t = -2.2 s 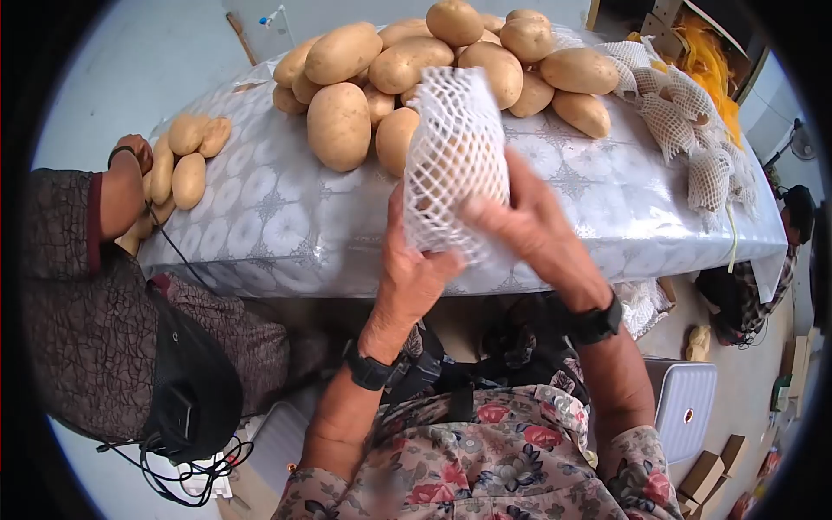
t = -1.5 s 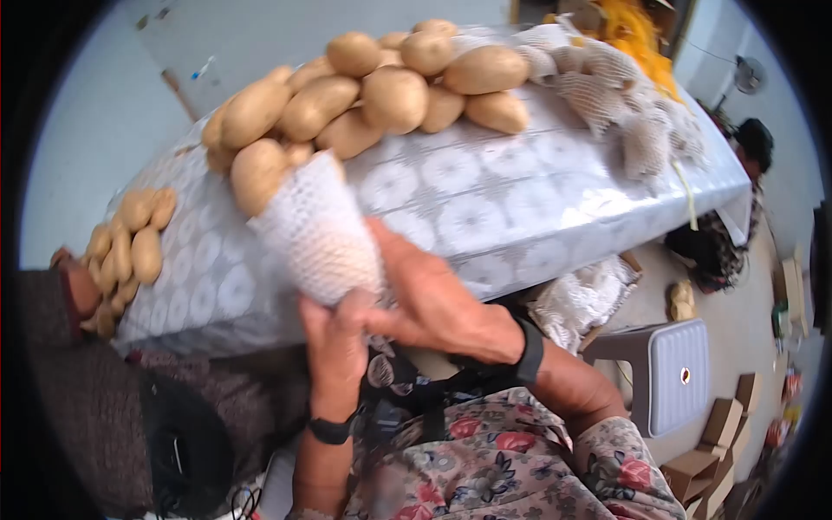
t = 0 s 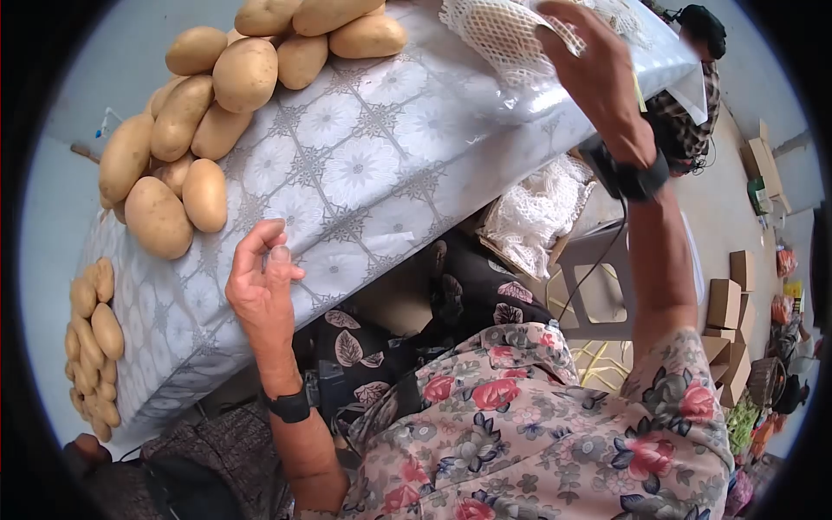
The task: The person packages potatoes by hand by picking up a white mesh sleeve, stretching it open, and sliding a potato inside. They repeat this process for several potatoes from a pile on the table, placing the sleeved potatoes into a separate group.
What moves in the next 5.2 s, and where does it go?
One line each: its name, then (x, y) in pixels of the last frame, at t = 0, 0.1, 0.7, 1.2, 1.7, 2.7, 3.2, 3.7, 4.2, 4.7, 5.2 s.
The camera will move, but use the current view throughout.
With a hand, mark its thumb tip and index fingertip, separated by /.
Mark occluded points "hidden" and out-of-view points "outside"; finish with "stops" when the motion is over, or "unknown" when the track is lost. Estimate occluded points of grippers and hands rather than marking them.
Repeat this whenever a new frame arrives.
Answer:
white mesh sleeve: hidden hidden (561, 195) (444, 238) (404, 256) (368, 277) (369, 283) (336, 235) (209, 233) (243, 220) (247, 219)
left hand: (281, 243)/(274, 223) (280, 245)/(275, 225) (330, 270)/(326, 243) (403, 294)/(400, 274) (341, 289)/(323, 240) (335, 303)/(322, 247) (327, 307)/(311, 253) (322, 340)/(251, 273) (232, 294)/(191, 264) (280, 249)/(260, 232) (293, 229)/(272, 224)
right hand: (538, 29)/(542, 2) (575, 79)/(577, 66) (579, 182)/(573, 167) (447, 178)/(428, 155) (391, 198)/(414, 178) (424, 203)/(423, 189) (421, 201)/(417, 206) (350, 165)/(347, 165) (232, 229)/(253, 213) outside outside

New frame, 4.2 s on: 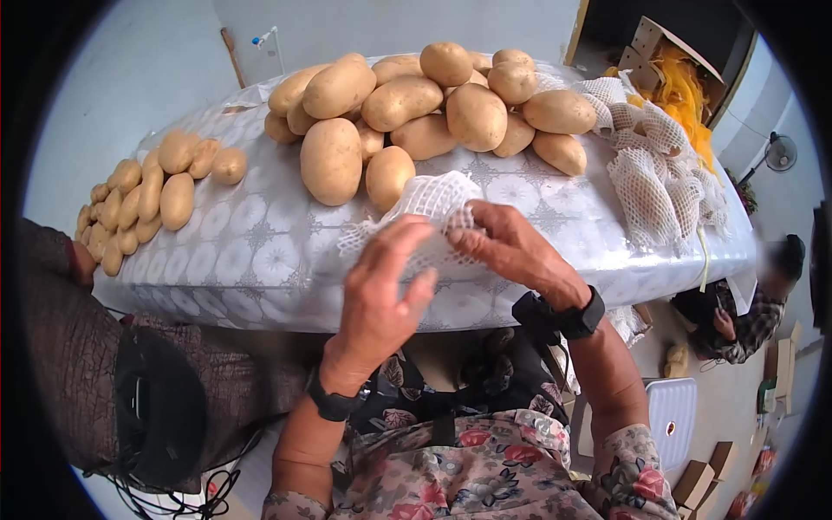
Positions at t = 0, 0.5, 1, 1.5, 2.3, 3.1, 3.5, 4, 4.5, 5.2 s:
white mesh sleeve: (422, 214) (445, 225) (444, 226) (447, 225) (451, 238) (424, 204) (428, 207) (458, 198) (465, 215) (445, 230)
large oval potato: (559, 112) (559, 112) (559, 122) (561, 173) (545, 278) (473, 237) (474, 229) (482, 214) (485, 233) (449, 237)
left hand: (428, 271)/(426, 228) (461, 264)/(451, 242) (473, 257)/(464, 243) (459, 252)/(452, 245) (443, 248)/(438, 238) (443, 273)/(436, 263) (448, 272)/(440, 257) (468, 264)/(457, 261) (469, 272)/(487, 241) (455, 285)/(454, 248)
right hand: (458, 229)/(461, 227) (587, 93)/(589, 107) (577, 116)/(578, 112) (570, 181)/(578, 150) (576, 288)/(560, 241) (455, 269)/(509, 186) (476, 262)/(483, 193) (482, 250)/(519, 201) (484, 272)/(521, 208) (576, 244)/(576, 215)

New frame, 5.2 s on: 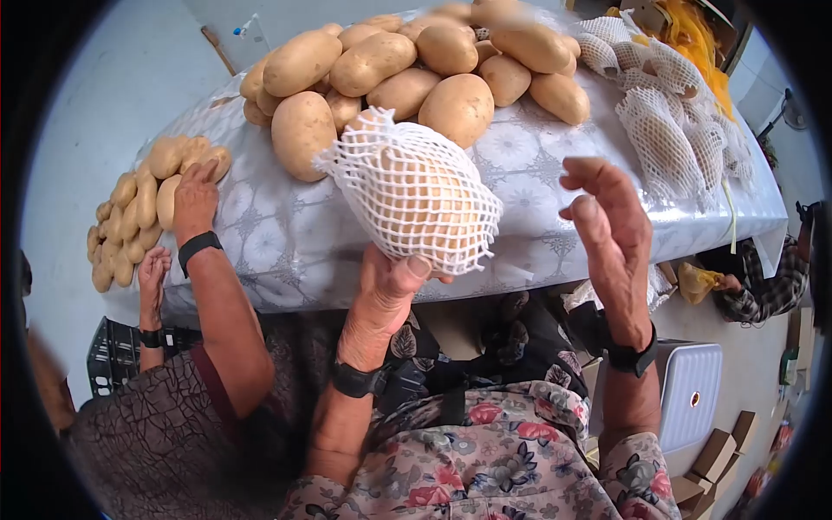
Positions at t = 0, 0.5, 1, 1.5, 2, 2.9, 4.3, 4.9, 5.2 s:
white mesh sleeve: (416, 195) (479, 208) (583, 221) (558, 213) (656, 199) (723, 118) stops
large oval potato: (426, 201) (480, 211) (584, 217) (561, 216) (662, 196) (724, 122) (722, 129) stops
white mesh sleeve: hidden hidden hidden hidden hidden hidden (639, 305) (569, 289) (580, 289)
left hand: (426, 260)/(436, 213) (503, 287)/(484, 228) (544, 315)/(544, 293) (615, 294)/(537, 189) (598, 259)/(563, 180) (512, 208)/(505, 195) (622, 314)/(592, 224) (528, 249)/(518, 243) (562, 259)/(552, 256)
right hand: (572, 201)/(575, 164) (516, 292)/(511, 194) (629, 250)/(587, 203) (595, 268)/(601, 185) (701, 207)/(681, 171) (738, 104)/(739, 106) (667, 315)/(664, 293) (670, 286)/(675, 243) (609, 292)/(617, 267)

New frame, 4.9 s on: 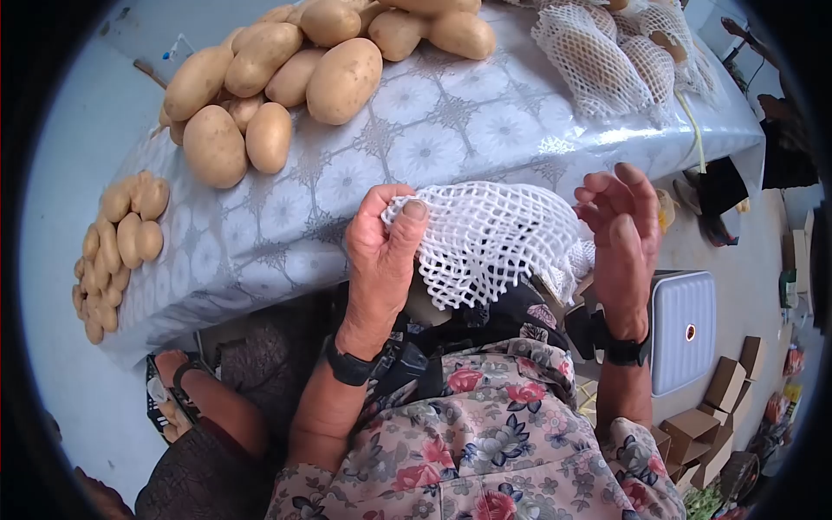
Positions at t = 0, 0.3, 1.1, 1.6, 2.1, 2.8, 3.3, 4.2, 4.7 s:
white mesh sleeve: (484, 238) (486, 237) (409, 226) (377, 244) (330, 206) (365, 177) (420, 127) (372, 185) (425, 188)
long oval potato: outside outside outside outside (494, 99) (440, 204) (445, 121) (369, 188) (424, 184)
left hand: (419, 204)/(416, 198) (447, 208)/(449, 206) (327, 204)/(323, 187) (316, 201)/(313, 183) (274, 197)/(251, 185) (358, 219)/(332, 198) (424, 233)/(400, 207) (350, 233)/(374, 173) (434, 250)/(351, 145)
right hand: (612, 216)/(616, 164) (527, 234)/(536, 203) (481, 100)/(492, 95) outside (533, 124)/(492, 19) (438, 254)/(452, 153) (480, 137)/(462, 109) (452, 241)/(456, 216) (430, 247)/(418, 166)

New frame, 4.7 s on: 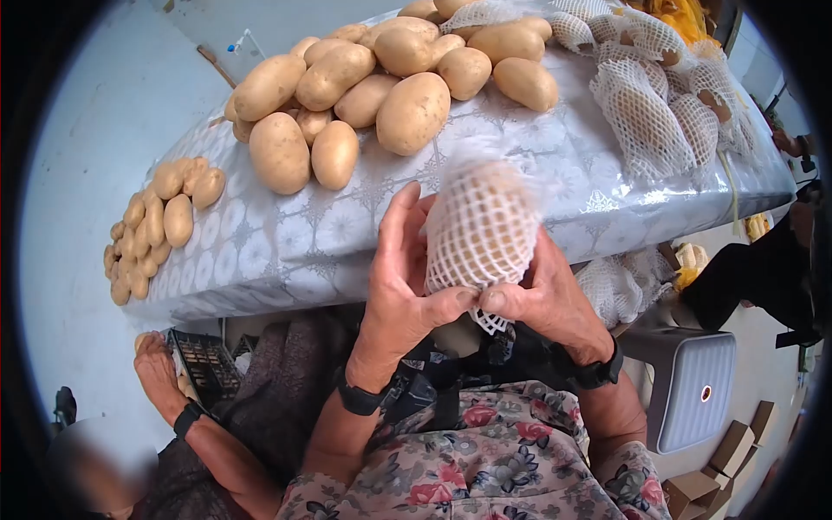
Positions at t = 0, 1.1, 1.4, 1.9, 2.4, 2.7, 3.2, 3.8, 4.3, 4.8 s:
white mesh sleeve: (481, 231) (468, 261) (466, 244) (669, 57) (669, 69) (675, 85) stops
long oval potato: (481, 227) (474, 266) (472, 250) (671, 62) (672, 80) (679, 93) stops
cardboard box of mesh sleeves: (624, 286) (624, 286) (624, 286) (624, 286) (624, 286) (624, 286) (602, 286) (601, 286) (614, 298) (605, 298)
left hand: (485, 292)/(420, 182) (487, 266)/(458, 211) (494, 265)/(458, 210) (430, 220)/(418, 196) (423, 223)/(420, 203) (423, 222)/(420, 204) (423, 230)/(422, 211) (434, 230)/(440, 220) (437, 234)/(445, 227) (445, 218)/(451, 216)
right hand: (483, 289)/(478, 211) (496, 331)/(505, 242) (483, 323)/(508, 220) (680, 73)/(689, 52) (682, 71)/(695, 57) (731, 137)/(733, 125) (552, 336)/(561, 317) (552, 323)/(554, 307) (561, 318)/(560, 298) (561, 336)/(560, 314)

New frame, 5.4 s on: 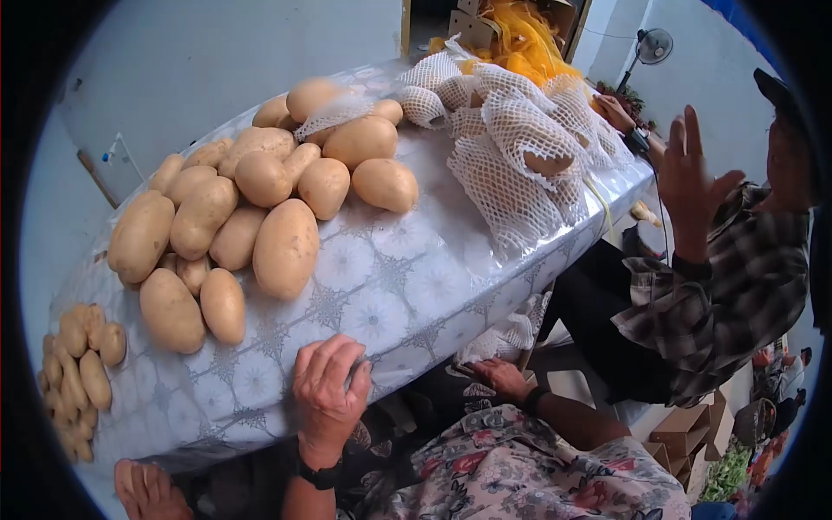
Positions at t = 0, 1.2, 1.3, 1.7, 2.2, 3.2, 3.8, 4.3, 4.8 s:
cardboard box of mesh sleeves: (501, 344) (496, 345) (495, 345) (492, 351) (508, 336) (500, 350) (502, 339) (500, 330) (474, 338)
right hand: (483, 379)/(469, 364) (506, 381)/(493, 382) (507, 379)/(494, 380) (520, 381)/(507, 383) (520, 373)/(520, 355) (510, 384)/(508, 371) (498, 369)/(495, 351) (509, 339)/(502, 330) (469, 327)/(462, 316)

